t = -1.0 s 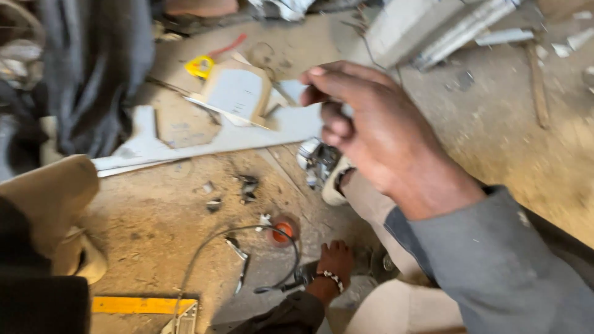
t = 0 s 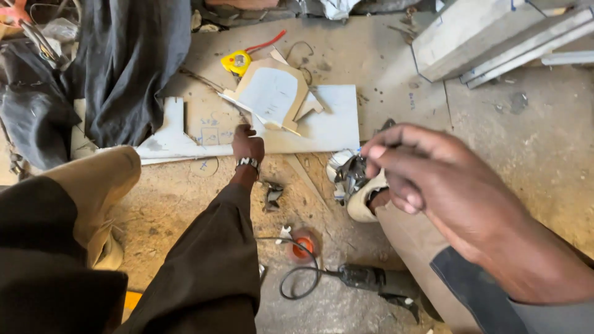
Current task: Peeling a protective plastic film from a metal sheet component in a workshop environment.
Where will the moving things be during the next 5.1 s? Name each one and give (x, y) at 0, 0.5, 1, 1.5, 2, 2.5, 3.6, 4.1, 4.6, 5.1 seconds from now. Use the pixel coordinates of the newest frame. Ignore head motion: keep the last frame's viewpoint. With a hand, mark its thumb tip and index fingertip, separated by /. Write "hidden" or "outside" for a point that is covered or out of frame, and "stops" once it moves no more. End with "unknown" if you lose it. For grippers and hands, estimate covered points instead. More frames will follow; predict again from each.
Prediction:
flat metal plate with white film: (270, 95) (272, 92) (270, 91) (300, 55) (279, 85) (282, 89) (281, 77) (259, 69) (208, 62) outside
flat metal plate with blue circle mark: (304, 104) (304, 104) (304, 104) (275, 101) (286, 117) (291, 126) (294, 126) (280, 119) (239, 110) (326, 65)
bent sheet metal channel: (497, 39) (497, 39) (497, 39) (497, 39) (497, 39) (497, 39) (425, 70) (470, 11) (387, 45) (496, 5)
left hand: (252, 142)/(250, 128) (254, 101)/(233, 101) (256, 108)/(240, 104) (257, 112)/(244, 108) (248, 95)/(247, 103) (272, 102)/(262, 98) (258, 99)/(258, 87) (240, 95)/(239, 82) (189, 94)/(182, 81) (239, 21)/(238, 6)
right hand: (380, 158)/(366, 158) (307, 87)/(311, 78) (298, 88)/(309, 83) (333, 47)/(337, 52) (308, 86)/(312, 93) (302, 107)/(312, 107) (390, 90)/(391, 80) (461, 36)/(457, 36) outside outside

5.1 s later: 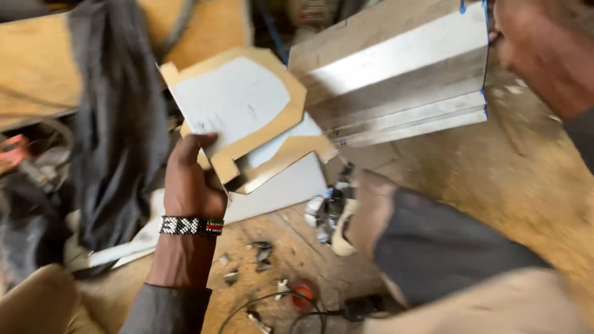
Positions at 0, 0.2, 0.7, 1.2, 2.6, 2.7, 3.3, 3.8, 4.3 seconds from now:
flat metal plate with white film: (236, 104) (376, 67) (560, 159) (541, 176) (558, 256) (570, 256) (506, 234) (527, 253) hidden
flat metal plate with blue circle mark: (277, 150) (388, 132) (537, 214) (510, 235) (514, 289) (531, 280) (489, 253) (504, 235) hidden
bent sheet metal channel: (390, 74) (502, 146) outside (490, 205) (592, 240) (592, 240) (592, 240) (592, 240) hidden
left hand: (214, 140)/(211, 130) (343, 95)/(329, 82) (539, 164)/(525, 167) (521, 182)/(528, 172) (487, 219)/(470, 202) (488, 230)/(482, 215) (478, 246)/(470, 234) (543, 238)/(550, 228) (229, 221)/(238, 221)
right hand: (475, 8)/(471, 14) (559, 88)/(569, 89) outside (453, 252)/(451, 243) (561, 273)/(558, 278) (561, 265)/(566, 267) (527, 229)/(533, 237) (551, 247)/(539, 240) (378, 243)/(348, 205)

